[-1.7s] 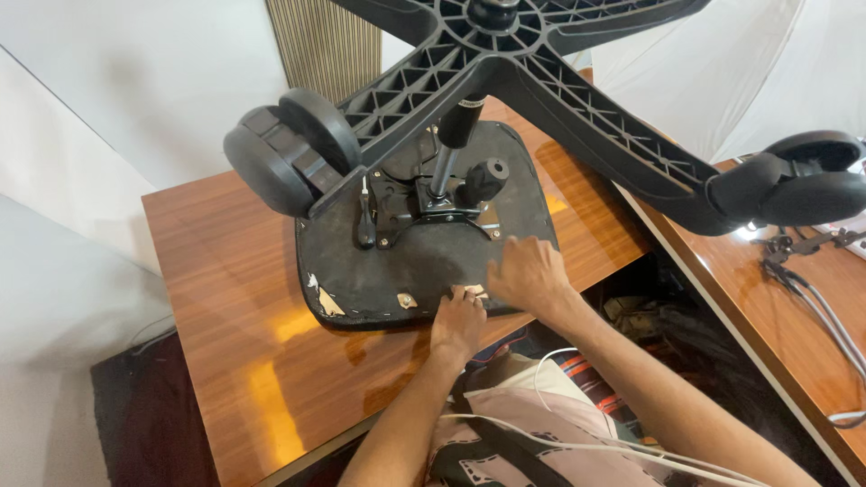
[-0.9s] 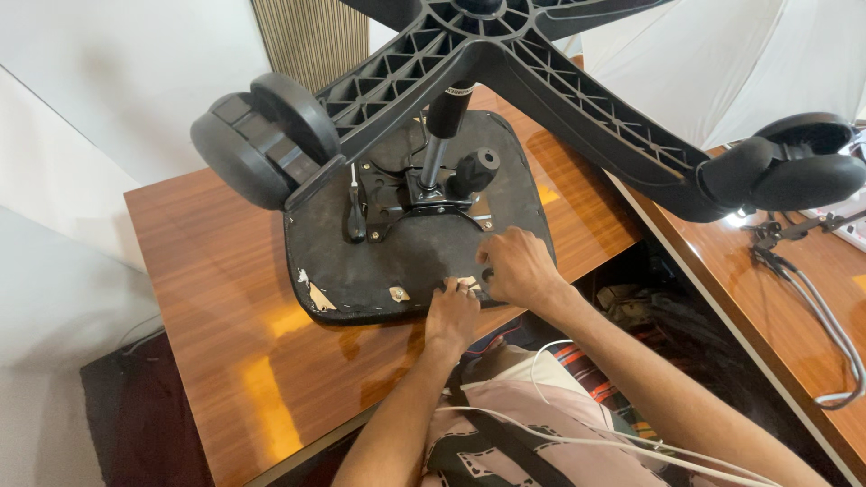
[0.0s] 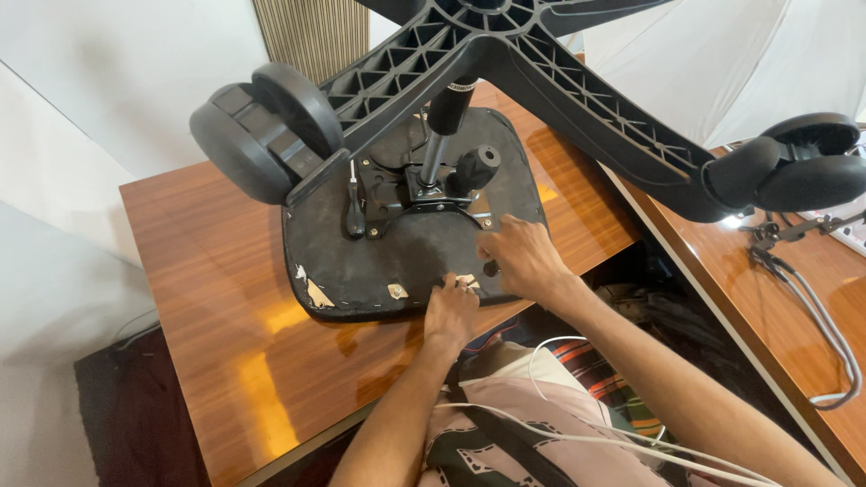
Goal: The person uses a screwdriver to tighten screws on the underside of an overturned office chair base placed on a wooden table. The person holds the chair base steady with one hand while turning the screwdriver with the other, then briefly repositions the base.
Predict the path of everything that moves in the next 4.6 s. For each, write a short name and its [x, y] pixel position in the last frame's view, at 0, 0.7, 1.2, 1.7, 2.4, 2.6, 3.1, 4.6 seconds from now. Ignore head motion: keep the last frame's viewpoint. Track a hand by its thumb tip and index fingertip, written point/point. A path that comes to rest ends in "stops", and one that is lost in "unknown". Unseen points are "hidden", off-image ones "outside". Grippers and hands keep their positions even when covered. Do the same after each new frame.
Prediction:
left hand: [464, 316]/[464, 299] [465, 317]/[465, 289] [466, 312]/[463, 291] [463, 313]/[460, 300] [466, 310]/[461, 300] [463, 313]/[460, 301] [463, 312]/[458, 302] [460, 285]/[466, 283]
right hand: [499, 266]/[490, 253] [492, 271]/[498, 259] [494, 270]/[493, 260] [497, 268]/[502, 253] [497, 271]/[498, 252] [496, 257]/[518, 256] [515, 267]/[507, 262] [498, 264]/[509, 258]

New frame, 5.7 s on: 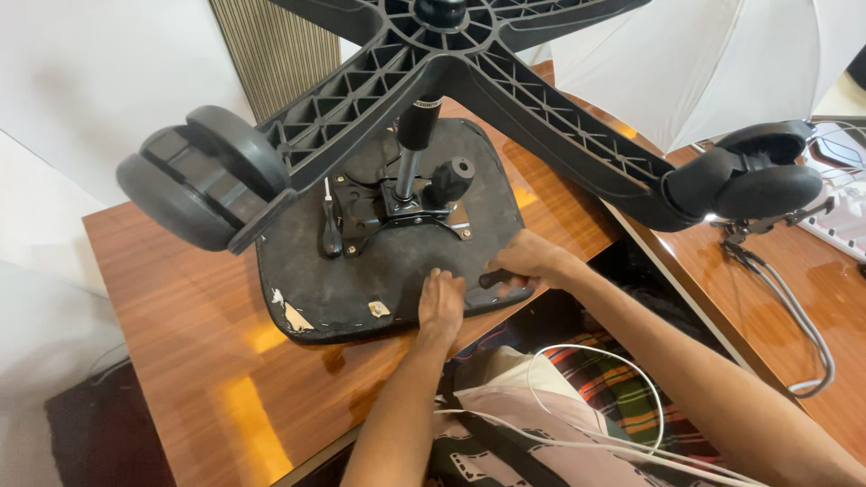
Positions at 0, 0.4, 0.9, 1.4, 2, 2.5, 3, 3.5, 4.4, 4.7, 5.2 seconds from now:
black-handled screwdriver: [494, 277] [476, 279] [475, 278] [474, 277] [467, 280] [471, 284] [472, 279] [467, 279] hidden hidden hidden
left hand: [455, 283]/[454, 288] [453, 287]/[456, 291] [455, 293]/[452, 294] [457, 293]/[455, 290] [451, 291]/[456, 291] [454, 290]/[457, 289] [456, 291]/[454, 286] [452, 291]/[452, 288] [450, 302]/[452, 287] [452, 298]/[449, 283] [454, 288]/[448, 282]
right hand: [487, 265]/[496, 274] [486, 278]/[482, 275] [481, 287]/[488, 285] [473, 266]/[494, 259] [476, 279]/[485, 272] [484, 283]/[477, 285] [474, 264]/[490, 263] [476, 278]/[482, 270] [472, 280]/[483, 272] [475, 285]/[486, 278] [465, 285]/[481, 281]

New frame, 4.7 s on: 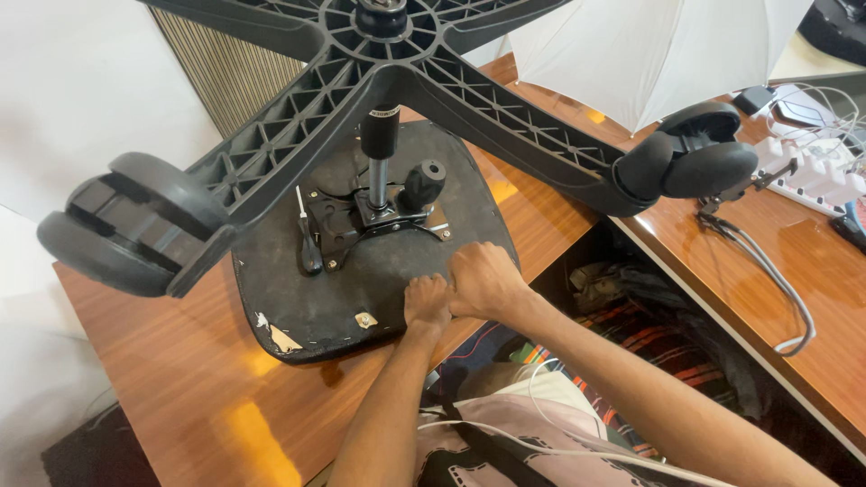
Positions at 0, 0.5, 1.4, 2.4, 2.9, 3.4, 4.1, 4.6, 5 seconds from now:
right hand: [459, 292]/[469, 283] [449, 292]/[465, 286] [463, 294]/[466, 285] [448, 282]/[475, 274] [456, 283]/[447, 278] [449, 284]/[463, 274] [448, 283]/[473, 284] [468, 290]/[457, 280] [456, 292]/[464, 277]

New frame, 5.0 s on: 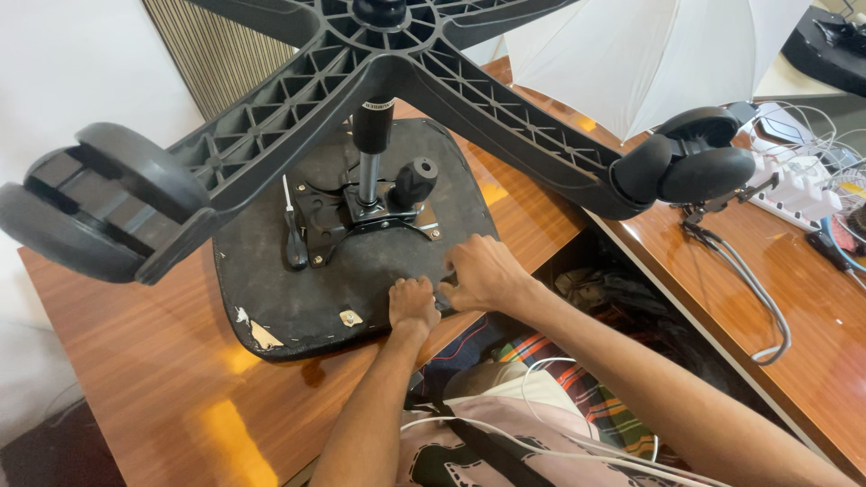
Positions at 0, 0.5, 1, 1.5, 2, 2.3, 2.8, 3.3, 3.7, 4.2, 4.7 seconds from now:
right hand: [448, 287]/[456, 273] [457, 285]/[443, 273] [443, 298]/[438, 284] [447, 292]/[441, 280] [451, 289]/[446, 277] [453, 287]/[447, 275] [440, 279]/[461, 270] [453, 280]/[464, 276] [455, 280]/[467, 275] [456, 277]/[473, 268] [459, 287]/[446, 279]

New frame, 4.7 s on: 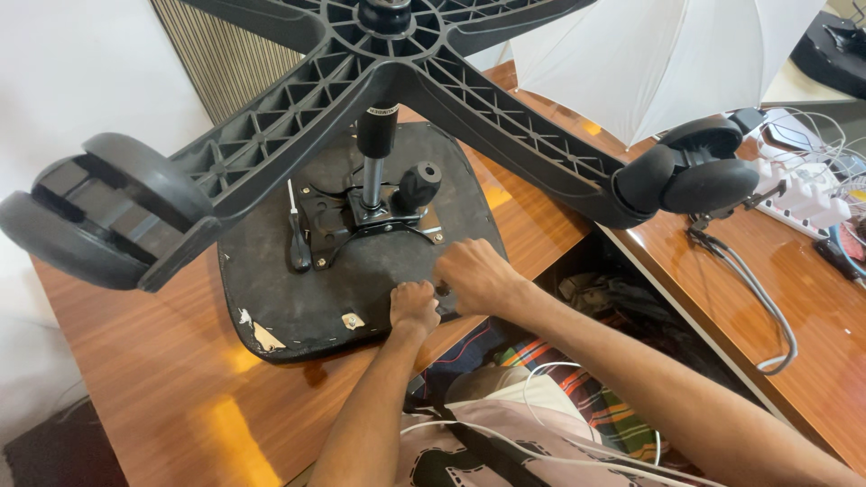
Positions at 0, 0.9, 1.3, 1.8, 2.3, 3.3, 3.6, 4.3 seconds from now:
right hand: [459, 292]/[447, 284] [450, 285]/[461, 274] [451, 287]/[464, 274] [449, 290]/[462, 277] [452, 289]/[464, 278] [450, 290]/[455, 282] [438, 295]/[429, 278] [446, 288]/[436, 267]

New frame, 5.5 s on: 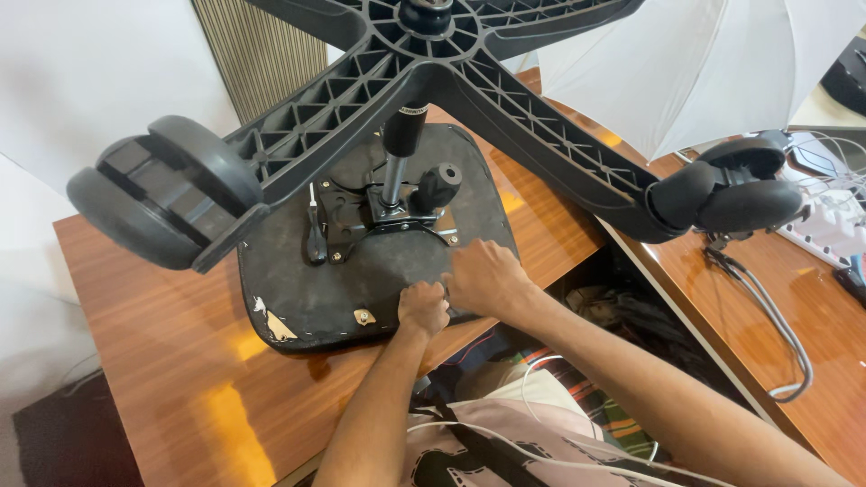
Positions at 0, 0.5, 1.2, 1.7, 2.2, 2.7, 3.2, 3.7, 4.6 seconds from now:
black-handled screwdriver: [445, 284] [462, 280] [464, 290] [467, 291] [465, 285] [464, 282] [459, 292] [465, 290] [476, 277]
right hand: [450, 280]/[466, 276] [478, 286]/[458, 281] [481, 293]/[463, 287] [471, 293]/[489, 288] [459, 291]/[464, 256] [473, 293]/[466, 271] [454, 277]/[479, 279] [476, 299]/[454, 286] [486, 285]/[473, 267]

